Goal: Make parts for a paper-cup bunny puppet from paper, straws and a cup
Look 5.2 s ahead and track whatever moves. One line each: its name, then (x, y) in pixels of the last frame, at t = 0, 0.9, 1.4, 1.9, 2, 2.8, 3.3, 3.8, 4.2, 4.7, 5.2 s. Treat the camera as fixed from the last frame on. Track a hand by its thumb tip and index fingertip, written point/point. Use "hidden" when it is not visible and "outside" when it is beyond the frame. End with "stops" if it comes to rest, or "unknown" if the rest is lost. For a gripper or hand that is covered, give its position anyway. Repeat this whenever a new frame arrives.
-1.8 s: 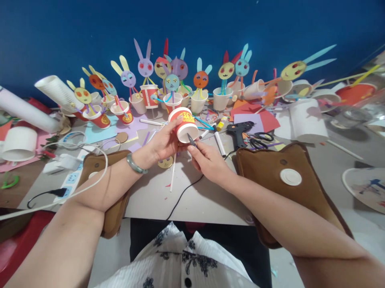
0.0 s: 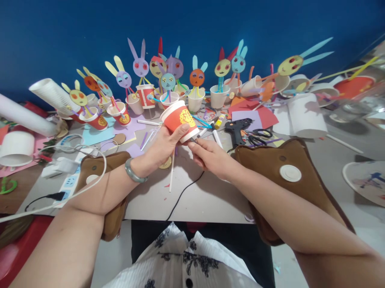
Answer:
red paper cup with yellow emblem: (180, 122) (177, 118) (177, 117) (176, 116) (176, 116) (176, 115) (176, 115) (176, 115) (178, 116) (176, 114) (177, 119)
purple-handled thread snips: (196, 143) (196, 150) (199, 150) stops
left hand: (191, 121)/(188, 124) (176, 108)/(187, 122) (175, 109)/(188, 120) (183, 113)/(189, 120) (185, 115)/(189, 121) (184, 115)/(188, 119) (183, 113)/(189, 120) (188, 114)/(189, 119) (187, 116)/(191, 121) (184, 116)/(189, 120) (186, 120)/(188, 120)
right hand: (187, 143)/(196, 155) (186, 142)/(195, 157) (190, 138)/(194, 153) (191, 137)/(195, 153) (191, 137)/(195, 153) (192, 136)/(196, 154) (192, 135)/(195, 155) (192, 136)/(196, 154) (193, 136)/(196, 155) (193, 137)/(197, 155) (190, 137)/(194, 154)

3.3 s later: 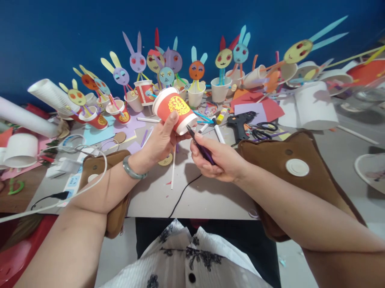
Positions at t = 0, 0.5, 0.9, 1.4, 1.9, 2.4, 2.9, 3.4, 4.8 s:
red paper cup with yellow emblem: (174, 110) (175, 110) (176, 111) (175, 110) (176, 115) (172, 109) (176, 112) (170, 107) (186, 122)
left hand: (182, 108)/(189, 116) (187, 109)/(189, 114) (186, 111)/(191, 117) (183, 111)/(189, 116) (185, 115)/(188, 116) (170, 99)/(184, 110) (176, 107)/(190, 117) (171, 109)/(178, 105) (185, 131)/(184, 106)

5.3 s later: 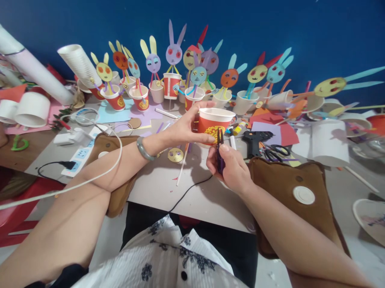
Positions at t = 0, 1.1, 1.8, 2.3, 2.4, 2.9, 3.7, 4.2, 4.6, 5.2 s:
red paper cup with yellow emblem: (214, 126) (216, 130) (216, 131) (215, 130) (215, 130) (214, 131) (211, 126) (205, 126) (203, 127) (203, 130)
purple-handled thread snips: (220, 152) (223, 150) (224, 151) (223, 151) (223, 151) (223, 151) (224, 151) (220, 151) (219, 152) (215, 144)
left hand: (213, 142)/(218, 102) (216, 147)/(219, 112) (219, 147)/(213, 122) (218, 146)/(210, 121) (217, 146)/(209, 122) (217, 145)/(209, 121) (215, 144)/(203, 122) (212, 133)/(198, 124) (209, 132)/(201, 130) (205, 133)/(203, 129)
right hand: (221, 140)/(209, 157) (225, 139)/(211, 156) (226, 138)/(213, 156) (225, 138)/(214, 156) (225, 137)/(214, 156) (225, 136)/(214, 156) (222, 136)/(216, 156) (215, 137)/(213, 156) (214, 140)/(212, 157) (211, 142)/(213, 159)

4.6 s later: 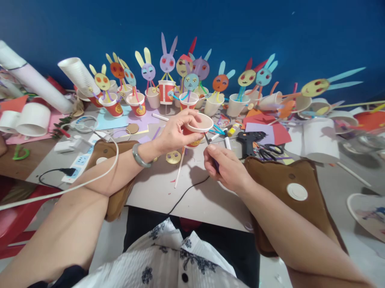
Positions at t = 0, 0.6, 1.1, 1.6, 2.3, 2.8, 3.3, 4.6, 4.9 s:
purple-handled thread snips: (212, 153) (208, 145) stops
left hand: (202, 135)/(195, 133) (199, 135)/(197, 132) (199, 136)/(195, 133) (198, 136)/(194, 132) (198, 136)/(195, 134) (194, 136)/(197, 137) (196, 136)/(199, 138) stops
right hand: (206, 142)/(206, 158) (204, 144)/(208, 161) (206, 147)/(213, 159) stops

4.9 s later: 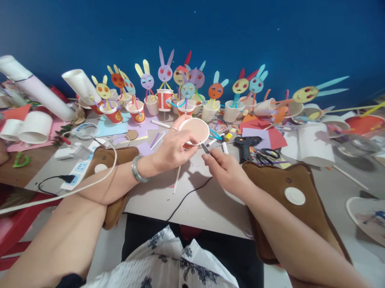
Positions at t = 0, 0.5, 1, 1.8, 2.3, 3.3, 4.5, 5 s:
red paper cup with yellow emblem: (192, 135) (192, 134) (194, 138) (194, 148) (195, 146) (194, 138) stops
purple-handled thread snips: (206, 150) (207, 151) (214, 146) (209, 161) (211, 161) (213, 160) (211, 163) (210, 162)
left hand: (194, 144)/(196, 145) (194, 142)/(194, 142) (199, 134)/(199, 127) (201, 141)/(198, 139) (198, 142)/(194, 138) (195, 141)/(196, 139) (195, 143)/(198, 141) (195, 144)/(199, 144)
right hand: (202, 153)/(212, 165) (202, 154)/(213, 166) (208, 149)/(219, 163) (203, 151)/(205, 170) (203, 150)/(207, 167) (206, 149)/(210, 166) (205, 150)/(207, 166) (202, 151)/(206, 168)

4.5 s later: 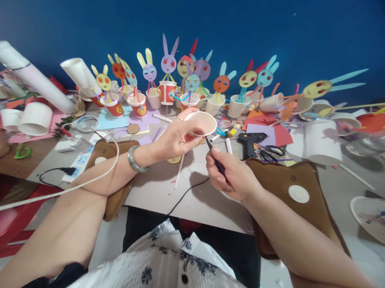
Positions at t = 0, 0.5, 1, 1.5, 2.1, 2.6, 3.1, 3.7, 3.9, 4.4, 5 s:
red paper cup with yellow emblem: (199, 129) (199, 129) (198, 129) (199, 128) (201, 128) (201, 134) (205, 146) (217, 135) (216, 137) (212, 139) (205, 130)
purple-handled thread snips: (215, 158) (214, 157) (215, 156) (217, 155) (213, 147) (236, 147) (233, 142) (242, 142) (237, 143) (244, 149) (232, 154)
left hand: (199, 138)/(203, 135) (199, 138)/(204, 138) (199, 138)/(203, 138) (198, 139)/(203, 137) (201, 139)/(204, 138) (203, 128)/(201, 125) (202, 130)/(201, 130) (212, 146)/(211, 123) (214, 150)/(211, 124) (207, 136)/(209, 125) (206, 141)/(202, 117)
right hand: (209, 144)/(211, 161) (207, 145)/(210, 163) (208, 144)/(212, 164) (210, 144)/(211, 162) (208, 145)/(213, 162) (235, 129)/(228, 149) (214, 152)/(228, 150) (209, 144)/(233, 147) (204, 149)/(226, 146) (218, 147)/(235, 152) (233, 150)/(223, 165)

